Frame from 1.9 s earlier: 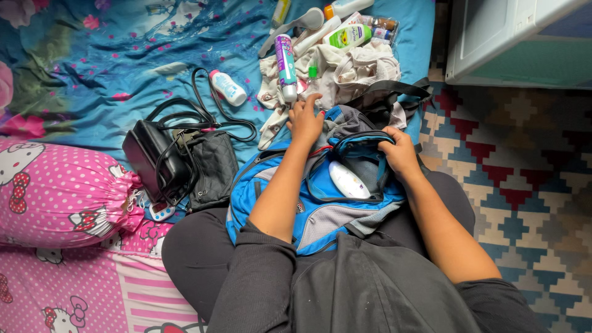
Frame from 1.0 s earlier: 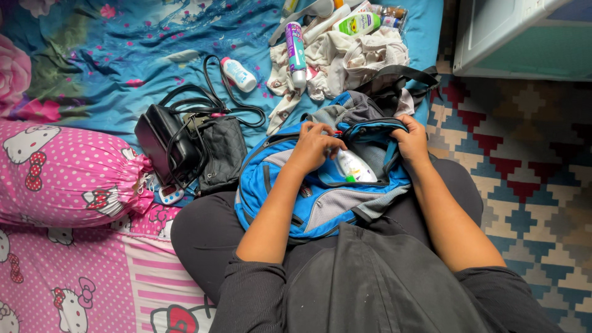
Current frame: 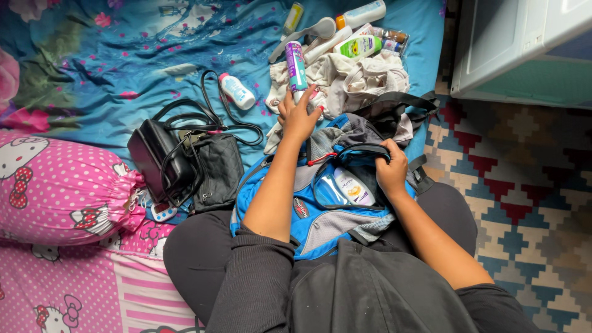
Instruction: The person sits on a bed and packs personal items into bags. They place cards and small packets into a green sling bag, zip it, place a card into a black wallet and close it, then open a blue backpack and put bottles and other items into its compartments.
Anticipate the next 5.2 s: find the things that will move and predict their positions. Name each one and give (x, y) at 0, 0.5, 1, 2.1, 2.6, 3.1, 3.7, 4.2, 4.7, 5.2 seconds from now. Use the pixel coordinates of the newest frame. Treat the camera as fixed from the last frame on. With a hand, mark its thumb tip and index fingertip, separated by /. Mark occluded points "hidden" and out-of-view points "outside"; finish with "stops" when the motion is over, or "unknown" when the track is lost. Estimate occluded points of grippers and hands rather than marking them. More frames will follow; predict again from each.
purple and teal spray can: (296, 69) (303, 96) (326, 196) (361, 176) hidden hidden hidden hidden hidden hidden
left hand: (320, 110)/(313, 87) (304, 124)/(307, 109) (294, 193)/(309, 192) (350, 158)/(345, 145) (336, 155)/(333, 150) (331, 152)/(334, 147) (316, 154)/(318, 151) (316, 169)/(314, 165) (317, 172)/(318, 166) (315, 176)/(316, 175)
right hand: (380, 152)/(379, 149) (386, 149)/(385, 147) (392, 149)/(392, 145) (377, 163)/(379, 155) (341, 189)/(337, 172) (335, 214)/(329, 196) (342, 162)/(332, 146) (357, 141)/(358, 136) (343, 150)/(336, 142) (326, 153)/(328, 149)

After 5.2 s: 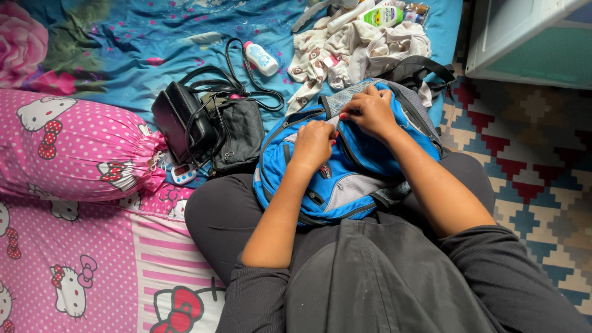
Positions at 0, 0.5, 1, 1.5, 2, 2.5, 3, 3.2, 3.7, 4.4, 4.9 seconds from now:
left hand: (333, 138)/(334, 137) (363, 178)/(364, 173) (360, 147)/(358, 151) (365, 147)/(349, 148) (353, 138)/(341, 148) (280, 142)/(263, 125) (279, 149)/(276, 135) (279, 149)/(276, 135) (304, 180)/(284, 136) (284, 150)/(278, 128) (285, 149)/(280, 133)
right hand: (343, 119)/(345, 115) (351, 113)/(353, 109) (370, 173)/(368, 162) (385, 179)/(384, 178) (414, 193)/(403, 182) (317, 192)/(303, 180) (307, 188)/(296, 176) (299, 180)/(296, 169) (309, 171)/(305, 160) (328, 153)/(327, 137) (325, 131)/(335, 131)

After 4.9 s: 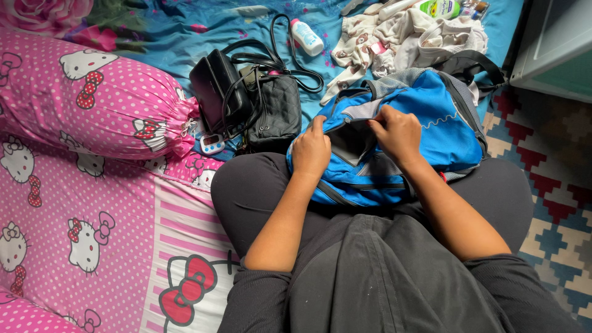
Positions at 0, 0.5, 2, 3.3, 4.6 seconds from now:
blue and grey backpack: (388, 139) (393, 142) (374, 154) (398, 144) (400, 139)
white bottle with green label: (439, 8) (439, 8) (422, 25) (366, 125) (338, 157)
small white bottle with orange cap: hidden hidden hidden (363, 103) (351, 150)
left hand: (324, 134)/(322, 117) (348, 135)/(353, 112) (357, 114)/(357, 111) (343, 135)/(339, 103) (328, 140)/(346, 125)
right hand: (370, 121)/(380, 123) (364, 135)/(373, 132) (434, 34)/(430, 10) (357, 127)/(348, 117) (369, 155)/(366, 141)

